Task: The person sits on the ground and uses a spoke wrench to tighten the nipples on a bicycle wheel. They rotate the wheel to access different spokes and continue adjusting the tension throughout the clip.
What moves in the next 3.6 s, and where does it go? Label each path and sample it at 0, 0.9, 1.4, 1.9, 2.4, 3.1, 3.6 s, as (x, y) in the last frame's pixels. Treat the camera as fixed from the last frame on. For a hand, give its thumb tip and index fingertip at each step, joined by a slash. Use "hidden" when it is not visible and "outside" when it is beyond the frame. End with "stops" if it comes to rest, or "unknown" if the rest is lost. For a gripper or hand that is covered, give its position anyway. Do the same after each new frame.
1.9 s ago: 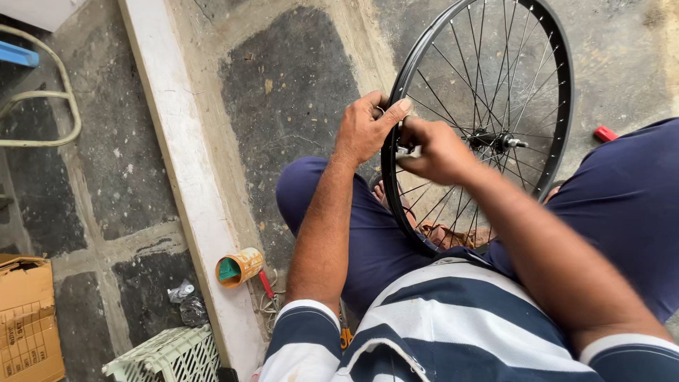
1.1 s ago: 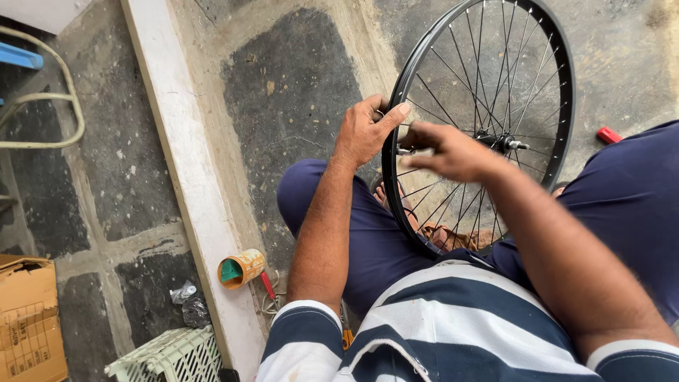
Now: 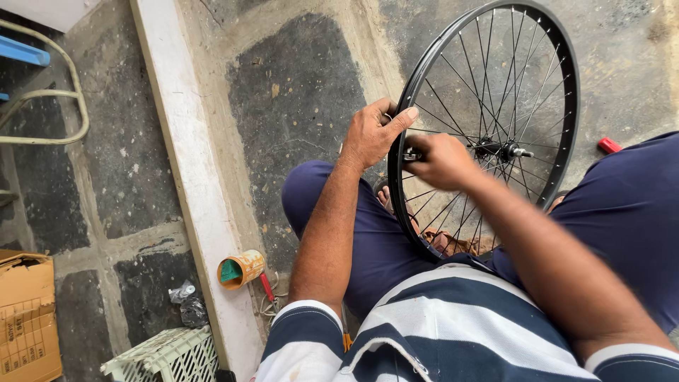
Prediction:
black spoked bicycle wheel: (486, 138) (492, 134) (488, 136) (488, 137) (474, 143) (470, 136) (475, 131)
small round metal spoke wrench: (411, 154) (412, 150) (413, 154) (413, 150) (411, 164) (400, 166) (402, 167)
left hand: (415, 111)/(404, 120) (417, 111)/(405, 118) (414, 110)/(403, 120) (415, 110)/(402, 119) (422, 81)/(402, 78) (405, 95)/(388, 113) (403, 92)/(390, 111)
right hand: (404, 167)/(408, 152) (414, 158)/(407, 138) (405, 160)/(417, 140) (405, 162)/(414, 145) (416, 166)/(418, 160) (405, 171)/(405, 164) (400, 177)/(399, 156)

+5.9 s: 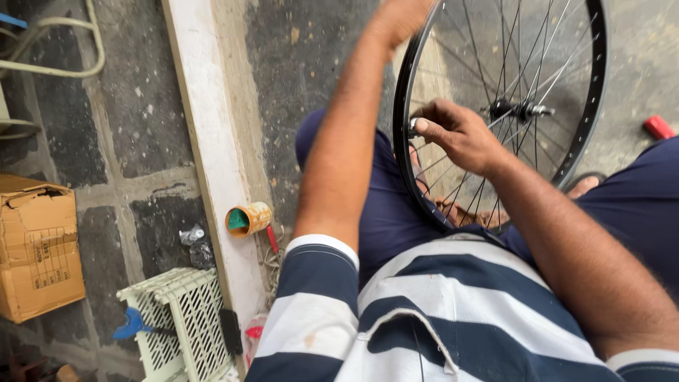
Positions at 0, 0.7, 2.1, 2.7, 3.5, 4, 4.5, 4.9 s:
small round metal spoke wrench: (414, 127) (424, 117) (422, 122) (426, 122) (420, 128) (426, 111) (431, 109) (429, 117)
right hand: (417, 131)/(415, 121) (423, 129)/(426, 116) (423, 137)/(424, 121) (421, 139)/(423, 114) (423, 132)/(423, 122) (429, 105)/(426, 103) (426, 129)/(427, 105) (427, 129)/(425, 109)

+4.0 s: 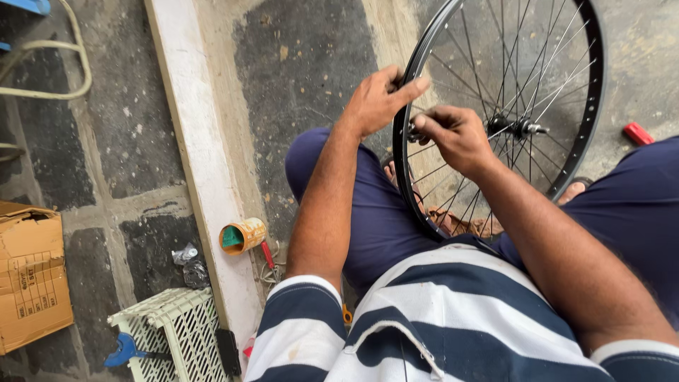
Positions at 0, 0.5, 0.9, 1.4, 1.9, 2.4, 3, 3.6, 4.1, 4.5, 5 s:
small round metal spoke wrench: (415, 132) (419, 130) (417, 138) (418, 140) (417, 139) (415, 136) (413, 139) (413, 144) (415, 153) stops
left hand: (420, 86)/(406, 92) (427, 71)/(406, 98) (426, 73)/(407, 100) (426, 73)/(405, 101) (426, 71)/(404, 100) (427, 70)/(406, 100) outside (419, 74)/(402, 68) (423, 68)/(409, 76) (425, 70)/(412, 78) (427, 70)/(415, 79)
right hand: (417, 126)/(414, 124) (415, 149)/(415, 126) (416, 150)/(414, 130) (414, 149)/(420, 136) (413, 151)/(412, 127) (421, 140)/(421, 131) (417, 140)/(416, 140) (414, 152)/(415, 140) (415, 162)/(415, 141) (413, 166)/(412, 141) (417, 166)/(416, 145)

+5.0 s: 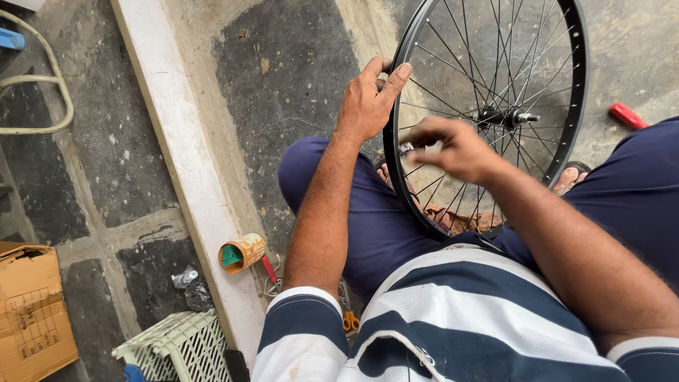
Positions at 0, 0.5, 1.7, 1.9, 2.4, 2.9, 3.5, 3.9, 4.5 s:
black spoked bicycle wheel: (488, 108) (490, 110) (482, 120) (472, 123) (476, 131) (478, 125) (481, 110) stops
small round metal spoke wrench: (405, 149) (408, 150) (402, 162) (409, 161) (407, 159) (410, 163) (405, 160) (410, 165) (405, 161)
left hand: (407, 68)/(396, 78) (411, 70)/(399, 70) (426, 37)/(413, 11) (405, 65)/(399, 34) (408, 94)/(392, 64) (409, 90)/(392, 65) stops
right hand: (407, 166)/(404, 144) (409, 163)/(404, 141) (405, 168)/(404, 160) (411, 166)/(411, 153) (410, 156)/(407, 149) (418, 160)/(409, 150) (404, 171)/(402, 151) (407, 175)/(409, 158) (406, 178)/(406, 162)

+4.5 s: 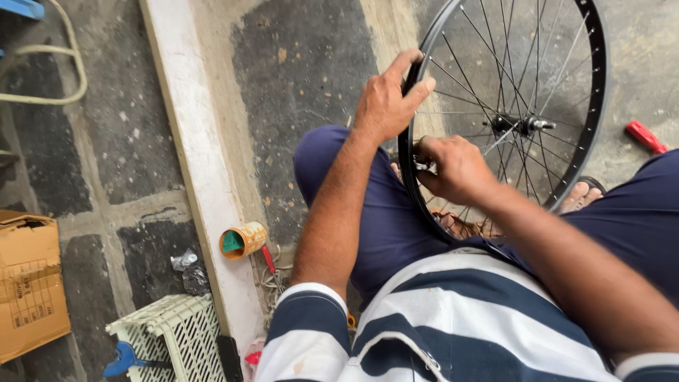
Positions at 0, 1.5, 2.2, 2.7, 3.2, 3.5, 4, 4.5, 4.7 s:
left hand: (431, 81)/(417, 55) (418, 93)/(414, 57) (429, 96)/(419, 56) (430, 93)/(419, 55) (431, 93)/(419, 55) (431, 93)/(420, 55) (429, 93)/(420, 54) (433, 83)/(423, 49) (450, 39)/(441, 4)
right hand: (420, 176)/(421, 159) (425, 163)/(428, 148) (429, 175)/(425, 155) (423, 170)/(425, 154) (423, 172)/(419, 151) (422, 171)/(421, 150) (425, 173)/(426, 153) (420, 169)/(418, 147) (420, 158)/(420, 151)

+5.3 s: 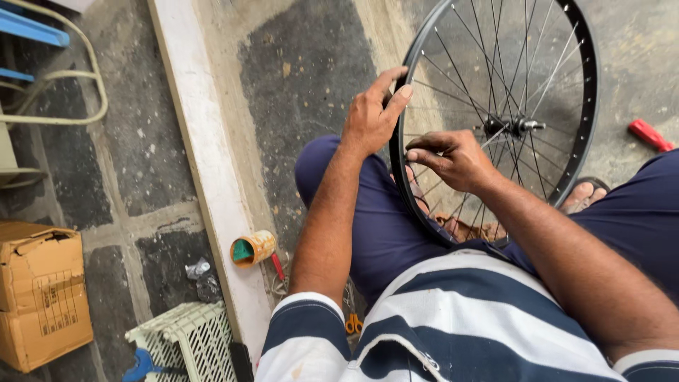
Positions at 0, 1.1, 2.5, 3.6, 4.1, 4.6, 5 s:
small round metal spoke wrench: (410, 156) (415, 164) (412, 158) (413, 163) (413, 162) (414, 157) (413, 173)
left hand: (408, 91)/(402, 68) (414, 95)/(403, 71) (418, 94)/(410, 69) (417, 96)/(406, 70) (416, 96)/(405, 68) (420, 92)/(409, 66) (430, 65)/(424, 32)
right hand: (412, 159)/(410, 149) (411, 174)/(412, 152) (414, 170)/(417, 157) (411, 171)/(404, 149) (409, 169)/(418, 157) (409, 172)/(410, 153) (411, 166)/(411, 163)

